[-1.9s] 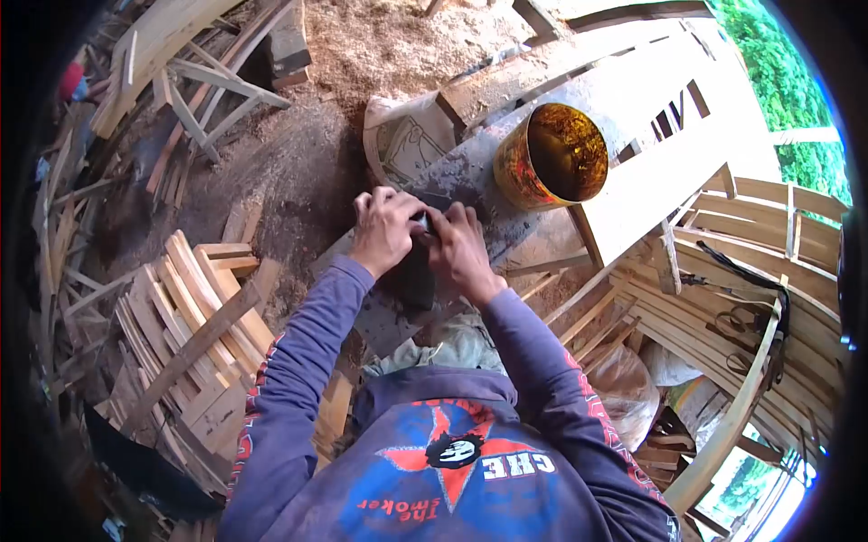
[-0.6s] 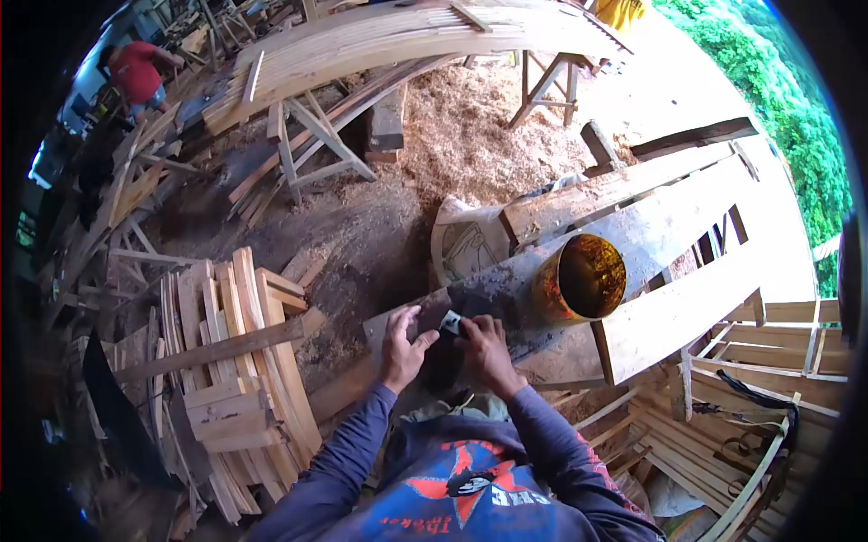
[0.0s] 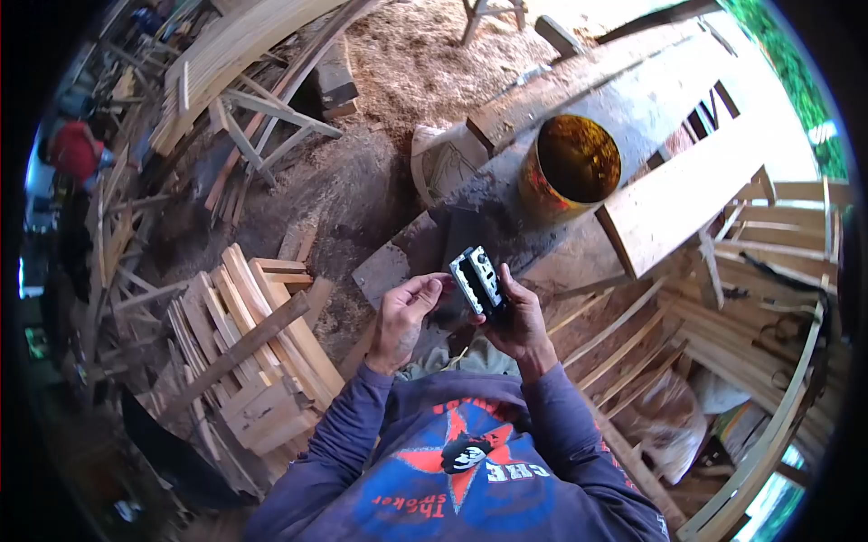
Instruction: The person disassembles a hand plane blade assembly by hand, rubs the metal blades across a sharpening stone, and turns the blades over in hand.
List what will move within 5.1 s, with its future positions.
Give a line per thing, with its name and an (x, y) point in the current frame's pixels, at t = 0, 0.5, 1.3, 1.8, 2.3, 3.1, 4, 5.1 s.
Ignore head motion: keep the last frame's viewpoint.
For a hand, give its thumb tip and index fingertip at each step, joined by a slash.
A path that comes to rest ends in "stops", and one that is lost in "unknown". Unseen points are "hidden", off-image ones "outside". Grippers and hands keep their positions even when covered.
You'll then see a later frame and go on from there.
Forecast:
black blade holder with metal plane blades: (479, 283) (500, 300) (529, 245) (559, 232) (587, 216) (596, 217) (587, 207) (568, 220)
left hand: (438, 283)/(449, 279) (477, 300)/(480, 292) (514, 241)/(507, 242) (570, 216)/(522, 187) (615, 211)/(559, 179) (609, 211)/(569, 180) (570, 170)/(553, 176) (560, 214)/(540, 201)
right hand: (508, 264)/(476, 265) (520, 282)/(493, 282) (545, 231)/(523, 240) (565, 210)/(549, 226) (575, 201)/(566, 217) (582, 203)/(579, 222) (594, 192)/(575, 207) (577, 218)/(552, 219)

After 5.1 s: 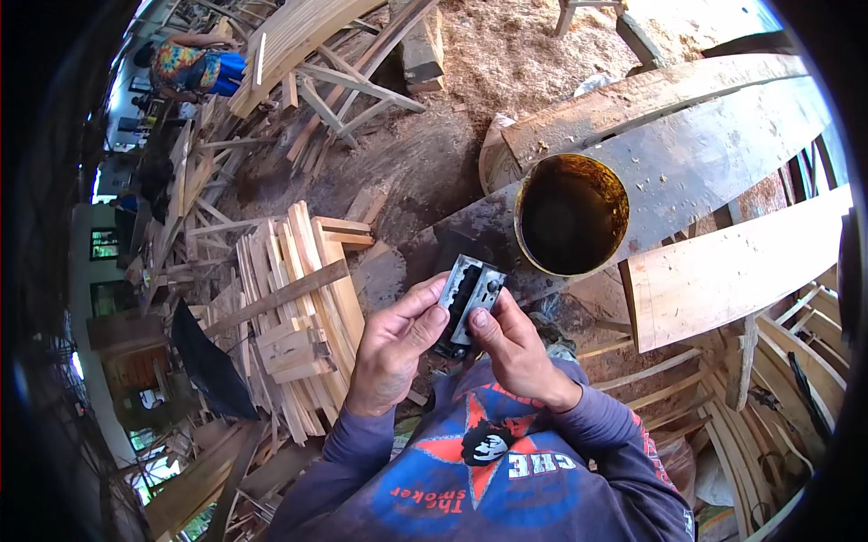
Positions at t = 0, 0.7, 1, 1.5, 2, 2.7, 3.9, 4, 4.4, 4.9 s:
black blade holder with metal plane blades: (468, 304) (442, 313) (432, 315) (426, 317) (423, 315) (405, 337) (413, 347) (415, 347) (422, 344) (412, 348)
left hand: (435, 304)/(450, 275) (400, 331)/(401, 289) (385, 334)/(389, 292) (384, 337)/(385, 293) (380, 330)/(379, 286) (381, 326)/(397, 282) (388, 330)/(389, 299) (390, 330)/(392, 300) (396, 325)/(397, 300) (363, 315)/(391, 293)
right hand: (477, 305)/(464, 294) (447, 315)/(443, 309) (436, 318)/(435, 314) (429, 318)/(431, 317) (428, 313)/(420, 309) (424, 323)/(397, 322) (432, 328)/(396, 342) (432, 327)/(397, 341) (438, 324)/(401, 339) (430, 328)/(402, 346)

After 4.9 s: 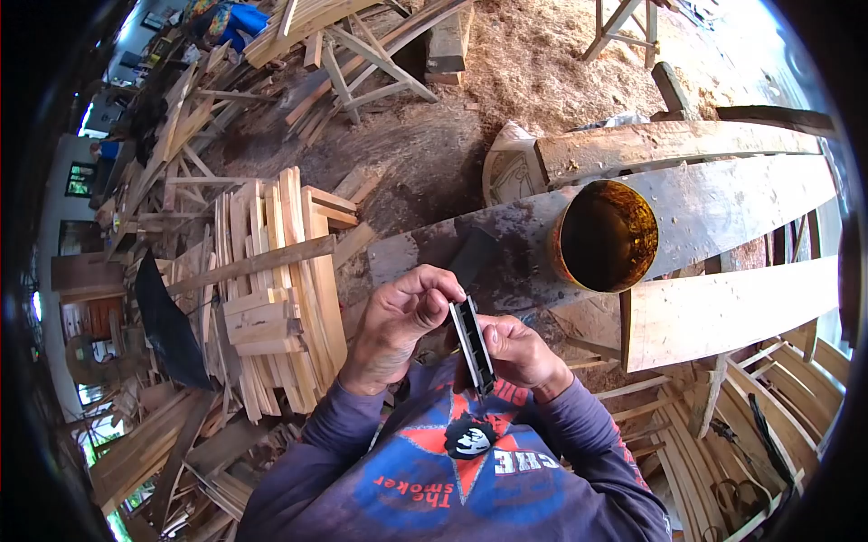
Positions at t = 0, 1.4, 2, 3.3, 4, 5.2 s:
black blade holder with metal plane blades: (472, 346) (469, 285) (461, 288) (447, 294) (433, 337) (469, 256)
left hand: (443, 306)/(457, 284) (466, 315)/(453, 287) (455, 330)/(440, 296) (436, 344)/(426, 297) (402, 316)/(406, 282) (435, 289)/(432, 267)
right hand: (489, 327)/(447, 342) (464, 318)/(483, 279) (456, 319)/(473, 284) (460, 312)/(445, 292) (460, 323)/(419, 337) (462, 268)/(486, 247)

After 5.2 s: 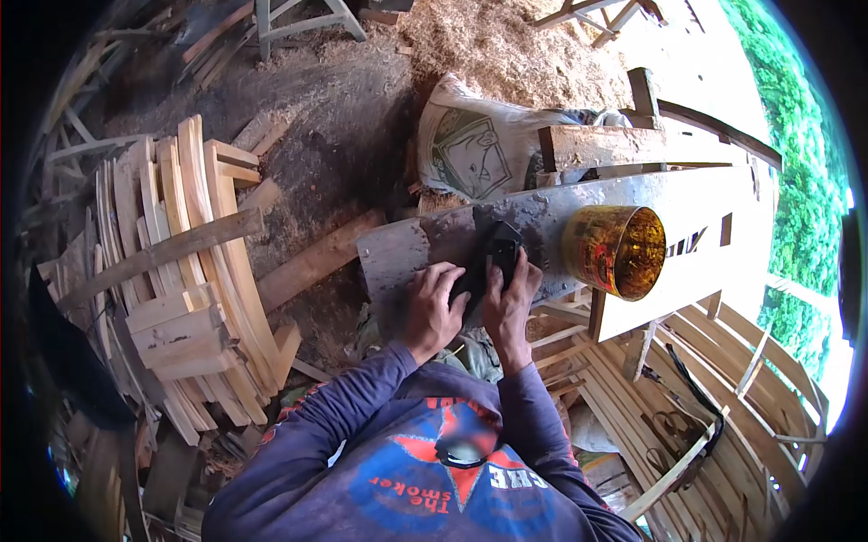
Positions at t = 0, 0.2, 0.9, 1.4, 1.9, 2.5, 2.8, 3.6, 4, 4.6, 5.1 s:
black blade holder with metal plane blades: (500, 257) (501, 256) (504, 247) (501, 257) (500, 269) (506, 303) (502, 292) (493, 284) (509, 250) (491, 276) (499, 258)
left hand: (465, 296)/(462, 271) (464, 296)/(463, 271) (463, 290)/(465, 269) (493, 234)/(521, 210) (496, 223)/(524, 204) (484, 318)/(495, 290) (475, 303)/(497, 285) (478, 289)/(502, 276) (496, 254)/(521, 244) (475, 284)/(490, 274) (483, 265)/(502, 256)
right hand: (493, 270)/(520, 249) (493, 268)/(522, 246) (495, 254)/(524, 227) (493, 269)/(520, 246) (491, 278)/(522, 255) (508, 299)/(525, 297) (504, 298)/(519, 298) (483, 308)/(501, 280) (500, 279)/(515, 250) (484, 307)/(499, 281) (492, 287)/(507, 264)

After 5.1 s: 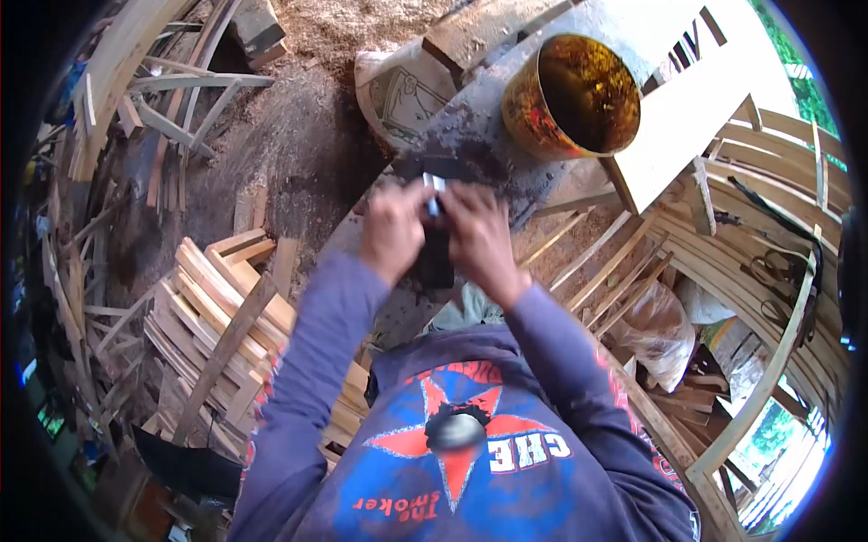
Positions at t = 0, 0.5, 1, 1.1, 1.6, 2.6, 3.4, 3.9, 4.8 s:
black blade holder with metal plane blades: (433, 195) (435, 177) (438, 174) (441, 201) (436, 174) (421, 184) (437, 220) (432, 221) (420, 182)
left hand: (422, 212)/(435, 191) (415, 183)/(437, 160) (420, 188)/(437, 167) (423, 219)/(441, 198) (427, 188)/(442, 166) (415, 198)/(425, 176) (438, 248)/(436, 213) (430, 249)/(425, 214) (409, 205)/(408, 172)
right hand: (445, 227)/(441, 196) (445, 201)/(441, 168) (455, 205)/(445, 169) (459, 235)/(448, 203) (453, 212)/(442, 181) (447, 210)/(430, 175) (461, 242)/(449, 211) (461, 241)/(440, 214) (438, 198)/(421, 171)

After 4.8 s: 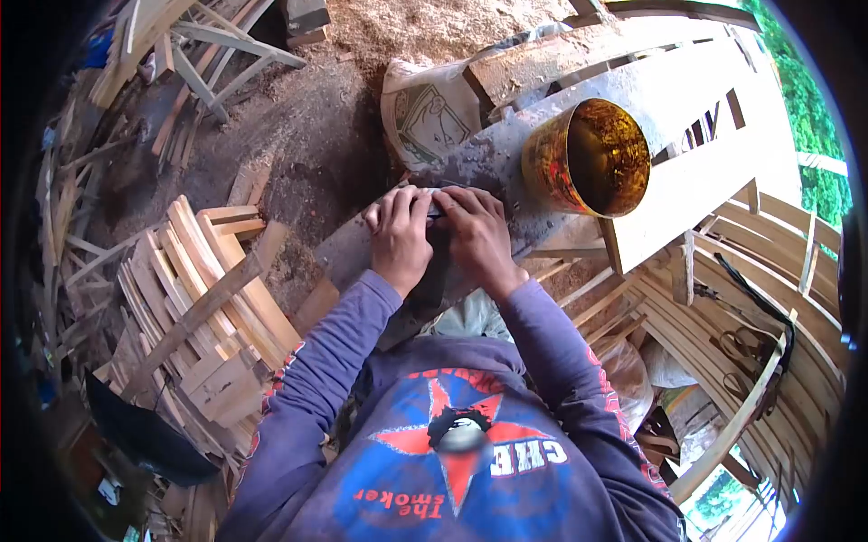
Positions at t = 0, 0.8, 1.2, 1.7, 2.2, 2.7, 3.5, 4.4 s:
black blade holder with metal plane blades: (435, 205) (444, 205) (435, 254) (438, 241) (446, 214) (463, 216) (469, 226) (444, 259)
left hand: (420, 224)/(426, 193) (427, 217)/(443, 197) (420, 270)/(433, 248) (418, 256)/(436, 233) (428, 229)/(444, 210) (446, 227)/(462, 212) (457, 245)/(471, 230) (438, 284)/(452, 260)
right hand: (448, 224)/(439, 196) (459, 235)/(454, 198) (449, 276)/(443, 246) (450, 263)/(445, 237) (455, 239)/(456, 211) (468, 241)/(474, 211) (485, 259)/(485, 229) (464, 291)/(463, 259)

